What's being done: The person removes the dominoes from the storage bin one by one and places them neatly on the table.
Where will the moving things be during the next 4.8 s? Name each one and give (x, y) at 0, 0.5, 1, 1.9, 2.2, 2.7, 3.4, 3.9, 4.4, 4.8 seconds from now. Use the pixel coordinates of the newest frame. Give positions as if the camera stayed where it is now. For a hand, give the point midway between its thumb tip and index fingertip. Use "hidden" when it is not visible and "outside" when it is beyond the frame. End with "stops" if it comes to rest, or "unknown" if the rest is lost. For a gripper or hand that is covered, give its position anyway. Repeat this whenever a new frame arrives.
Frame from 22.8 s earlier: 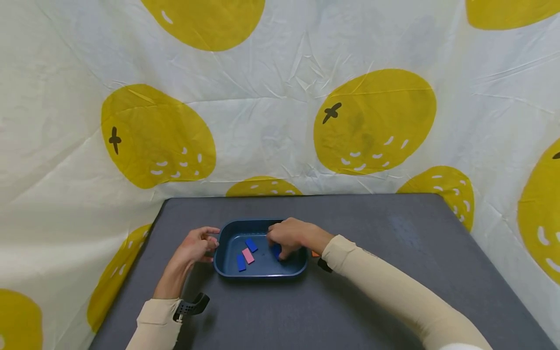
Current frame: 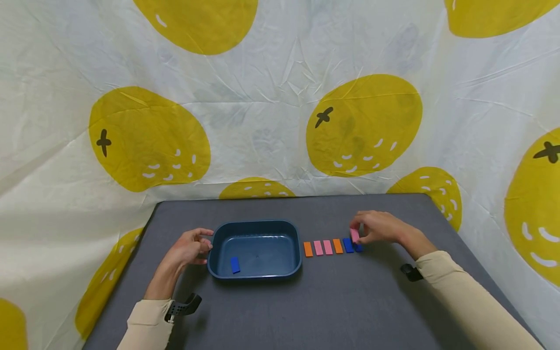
pink domino: (354, 235) (365, 241) stops
right hand: (360, 237) (370, 243) (372, 246) (353, 238) (337, 236) (312, 234) (282, 239) (265, 246) (249, 254) (243, 260)

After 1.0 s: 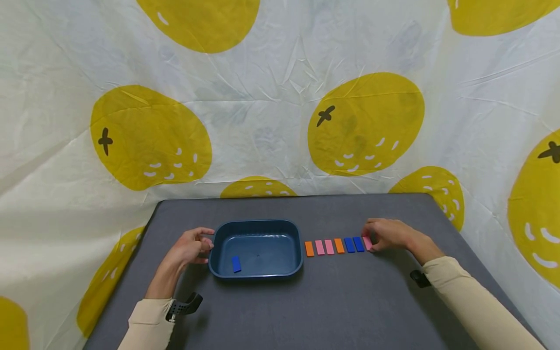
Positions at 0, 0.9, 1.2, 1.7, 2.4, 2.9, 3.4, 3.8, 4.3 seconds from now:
right hand: (373, 245) (354, 238) (339, 235) (313, 233) (283, 238) (266, 245) (250, 253) (244, 259) (241, 265)

